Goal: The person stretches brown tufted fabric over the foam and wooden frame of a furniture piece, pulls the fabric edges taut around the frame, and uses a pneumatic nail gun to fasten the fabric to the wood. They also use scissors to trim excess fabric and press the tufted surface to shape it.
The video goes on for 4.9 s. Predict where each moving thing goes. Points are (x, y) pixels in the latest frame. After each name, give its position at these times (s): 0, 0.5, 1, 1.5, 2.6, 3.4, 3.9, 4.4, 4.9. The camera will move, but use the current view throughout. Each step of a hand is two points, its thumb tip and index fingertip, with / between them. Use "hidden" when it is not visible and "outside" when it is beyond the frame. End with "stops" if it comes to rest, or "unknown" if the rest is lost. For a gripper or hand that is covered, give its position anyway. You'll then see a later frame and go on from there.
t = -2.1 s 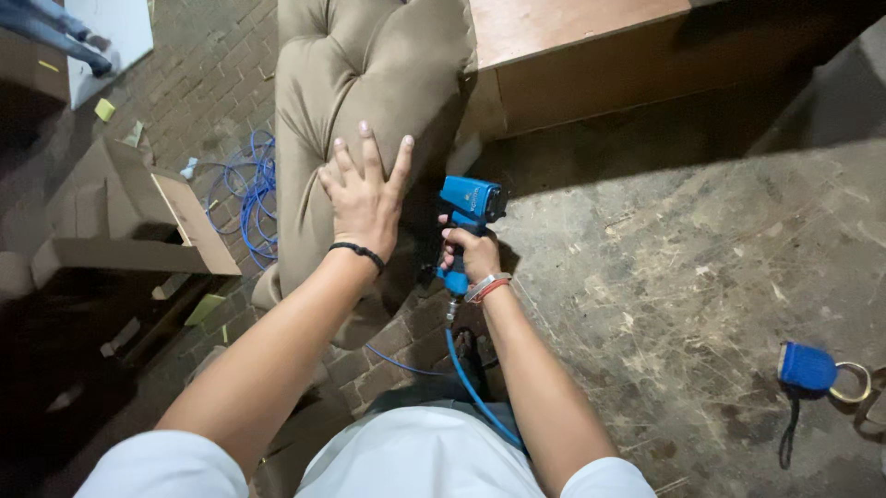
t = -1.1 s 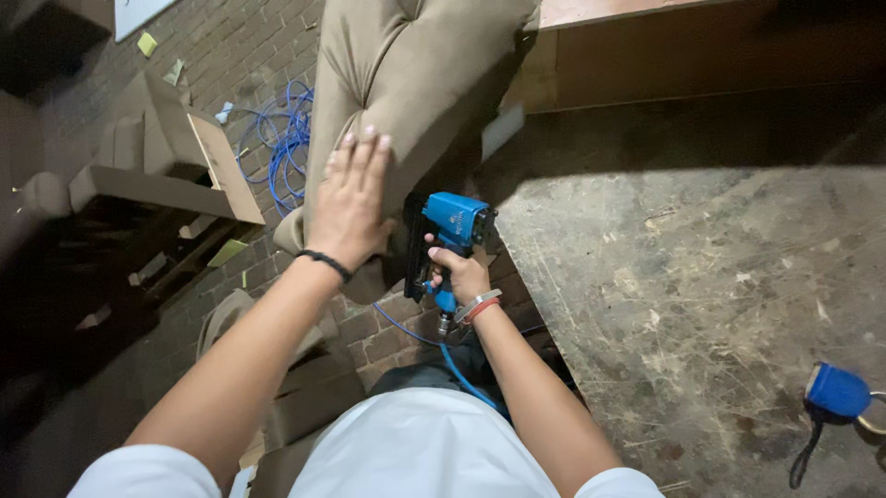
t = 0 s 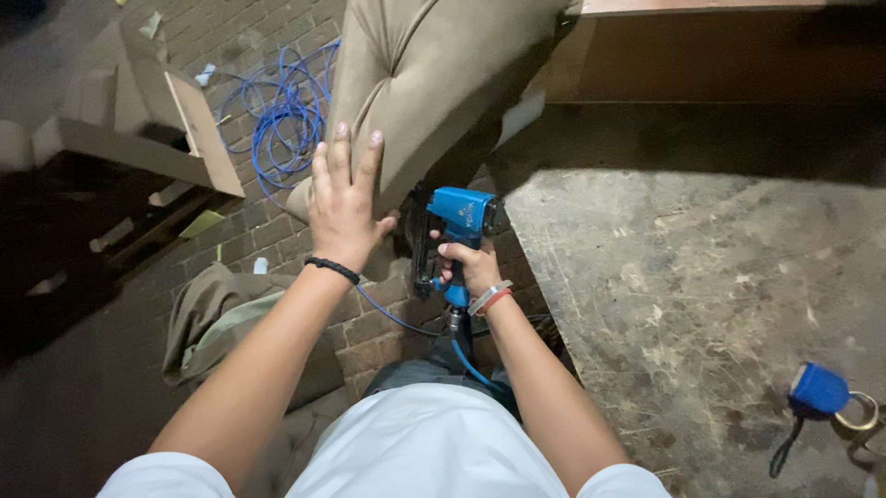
blue pneumatic nail gun: (457, 232) (472, 222) (492, 198) (556, 201) (640, 273) (616, 265) stops
wooden furniture piece with brown tufted fabric: (485, 62) (492, 57) (501, 45) (512, 31) (507, 66) (560, 72) (561, 73) outside outside
large metal scissors: (864, 419) (864, 419) (864, 419) (864, 419) (864, 419) (864, 419) outside (854, 438) (708, 266)
left hand: (391, 222)/(375, 132) (390, 219)/(374, 131) (391, 221)/(372, 132) (397, 219)/(377, 132) (381, 234)/(373, 199) (423, 311)/(423, 290) (460, 276)/(442, 263) (383, 65)/(410, 74) outside
right hand: (445, 248)/(437, 236) (451, 235)/(445, 223) (471, 206)/(465, 196) (544, 229)/(571, 196) (615, 318)/(638, 289) (755, 461)/(784, 458) (863, 410)/outside (743, 396)/(730, 400) (640, 315)/(646, 317)

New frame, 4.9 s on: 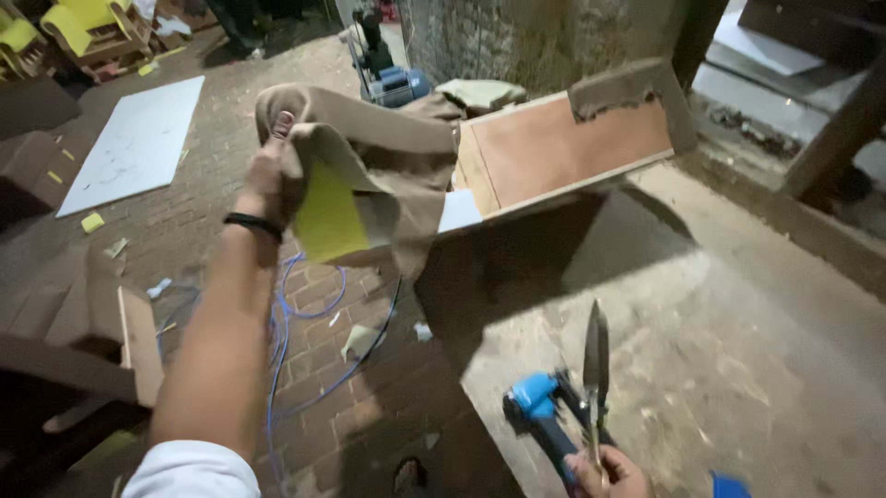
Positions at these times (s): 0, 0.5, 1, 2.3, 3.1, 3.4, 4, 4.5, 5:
wooden furniture piece with brown tufted fabric: (450, 173) (441, 168) (420, 103) (436, 158) (443, 175) (445, 174) (434, 158) (413, 126) (386, 102)
large metal scissors: (595, 394) (496, 257) (490, 183) (469, 137) (440, 122) (432, 113) hidden hidden (353, 26)
left hand: (283, 116)/(312, 141) (326, 7)/(343, 26) (330, 74)/(331, 26) (428, 69)/(428, 73) (451, 82)/(449, 79) (463, 67)/(462, 67) (470, 80)/(470, 84) (470, 40)/(466, 40) (416, 45)/(416, 26)
right hand: (579, 462)/(585, 464) (488, 300)/(511, 306) (501, 228)/(518, 225) (484, 186)/(508, 178) (451, 170)/(466, 169) (438, 157)/(457, 147) (442, 138)/(450, 116) (441, 112)/(446, 98) (395, 78)/(409, 68)

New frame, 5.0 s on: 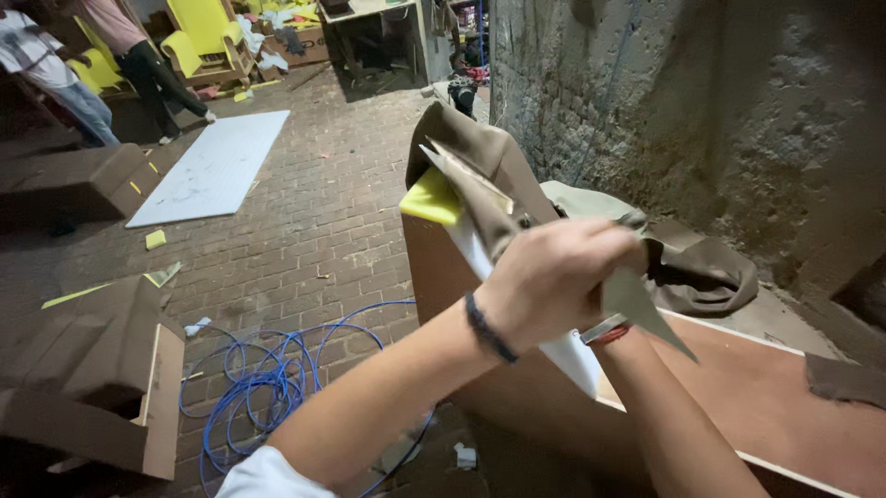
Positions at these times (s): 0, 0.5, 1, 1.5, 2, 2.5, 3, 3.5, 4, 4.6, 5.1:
wooden furniture piece with brown tufted fabric: (568, 380) (568, 380) (518, 385) (558, 423) outside outside outside outside outside outside outside
large metal scissors: (505, 208) (538, 336) (640, 436) (690, 461) outside outside stops
fabric offcut: (637, 302) outside outside outside outside outside hidden hidden hidden hidden hidden
left hand: (619, 283)/(633, 265) (354, 311)/(356, 268) (440, 309)/(441, 288) (463, 421)/(465, 397) outside outside outside outside outside outside outside
right hand: (532, 251)/(554, 241) (537, 391)/(545, 382) (593, 450)/(597, 483) (653, 495)/(650, 488) outside outside outside outside outside outside outside

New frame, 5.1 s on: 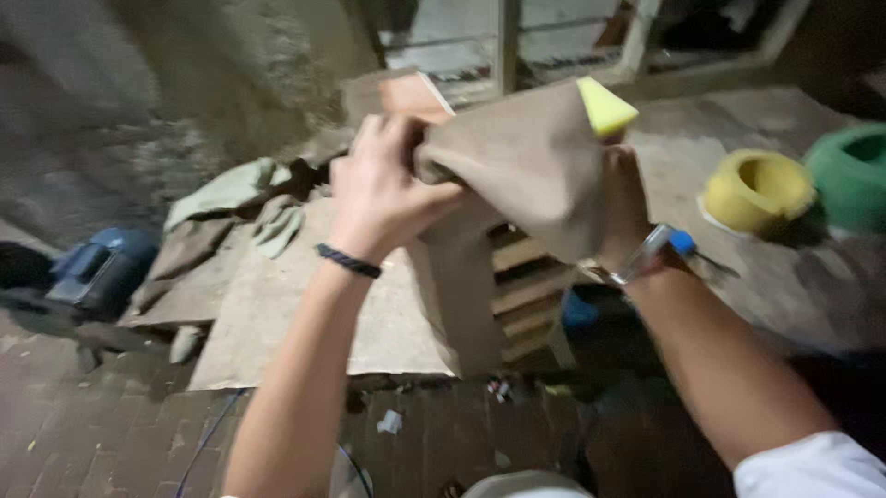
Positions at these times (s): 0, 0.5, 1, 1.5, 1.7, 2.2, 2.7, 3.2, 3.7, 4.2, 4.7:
blue pneumatic nail gun: (581, 310) (589, 308) (638, 330) (582, 273) (606, 260) (595, 282) (600, 288) (638, 325) (635, 289) (649, 292) (682, 297)
wooden furniture piece with brown tufted fabric: (491, 214) (510, 202) (502, 209) (490, 208) (487, 214) (486, 214) (500, 204) (501, 218) (511, 198) (501, 199) (498, 221)
left hand: (457, 191)/(425, 133) (463, 174)/(429, 140) (505, 135)/(462, 128) (548, 127)/(486, 115) (553, 124)/(481, 123) (411, 150)/(448, 144) (404, 173)/(435, 161) (388, 188)/(414, 170) (445, 189)/(394, 126) (475, 188)/(417, 118) (476, 186)/(440, 116)
right hand: (535, 183)/(547, 183) (599, 329)/(586, 283) (622, 361)/(639, 353) (542, 300)/(551, 273) (559, 284)/(571, 266) (567, 311)/(574, 310) (567, 312)/(565, 307) (622, 354)/(636, 338) (608, 276)/(625, 291) (579, 192)/(572, 170) (551, 78)/(546, 29)

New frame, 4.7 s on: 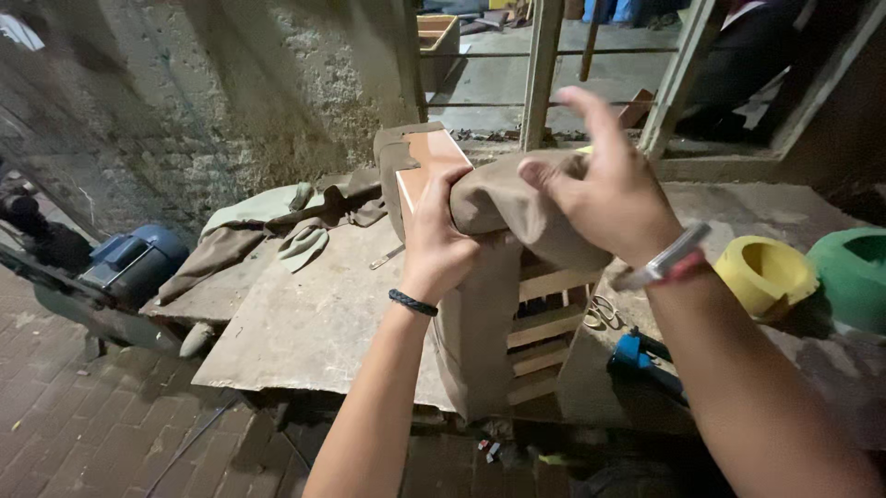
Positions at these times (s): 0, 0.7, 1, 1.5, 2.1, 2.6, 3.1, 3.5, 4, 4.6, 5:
wooden furniture piece with brown tufted fabric: (505, 263) (514, 255) (510, 243) (514, 245) (515, 239) (503, 242) (504, 250) (502, 262) (504, 241) (511, 245) (493, 241)
left hand: (490, 230)/(467, 169) (476, 242)/(475, 185) (477, 273)/(477, 260) (513, 242)/(512, 255) (497, 260)/(490, 281) (479, 245)/(469, 225) (508, 230)/(478, 168) (508, 241)/(496, 191) (468, 266)/(456, 236) (481, 264)/(483, 286) (462, 278)/(467, 307)
right hand: (560, 149)/(560, 112) (562, 296)/(551, 286) (545, 295)/(539, 289) (561, 290)/(566, 264) (539, 285)/(550, 275) (543, 212)/(544, 196) (536, 154)/(545, 158) (545, 224)/(557, 195) (513, 278)/(516, 260) (560, 326)/(552, 320) (614, 370)/(628, 343)

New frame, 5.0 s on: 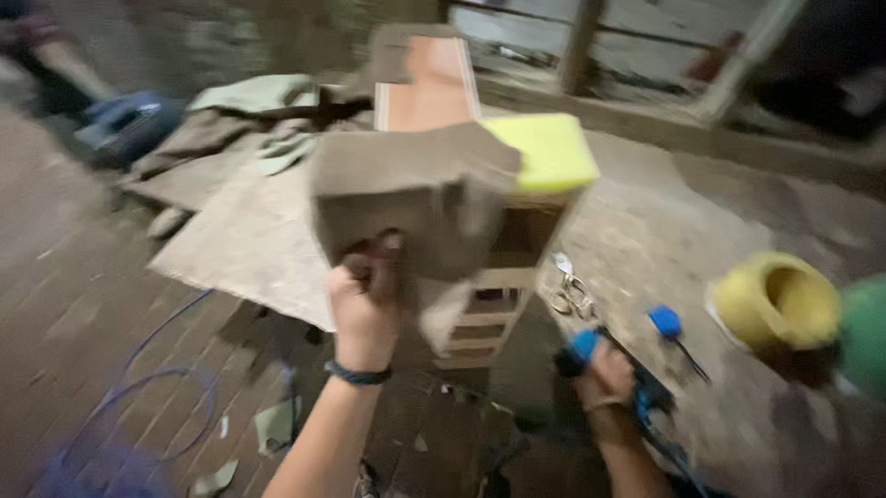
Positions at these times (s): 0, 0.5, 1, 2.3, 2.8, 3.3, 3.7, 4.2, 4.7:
blue pneumatic nail gun: (606, 365) (521, 448) hidden (550, 472) outside hidden hidden hidden hidden
wooden furniture piece with brown tufted fabric: (443, 208) (443, 204) (467, 195) (435, 211) (444, 212) (453, 218) (445, 208) (438, 214) (446, 206)
left hand: (389, 245)/(393, 278) (416, 228)/(424, 274) (443, 260)/(443, 266) (473, 249)/(477, 198) (451, 280)/(474, 248) (452, 285)/(468, 270) (439, 279)/(451, 281) (400, 271)/(406, 255) (411, 245)/(417, 246)
right hand: (579, 362)/(605, 339) (551, 394)/(578, 358) (412, 337)/(436, 279) (494, 311)/(518, 283) (502, 334)/(517, 326) (490, 316)/(509, 327) (456, 322)/(483, 337) (441, 323)/(470, 334) (420, 325)/(444, 298)

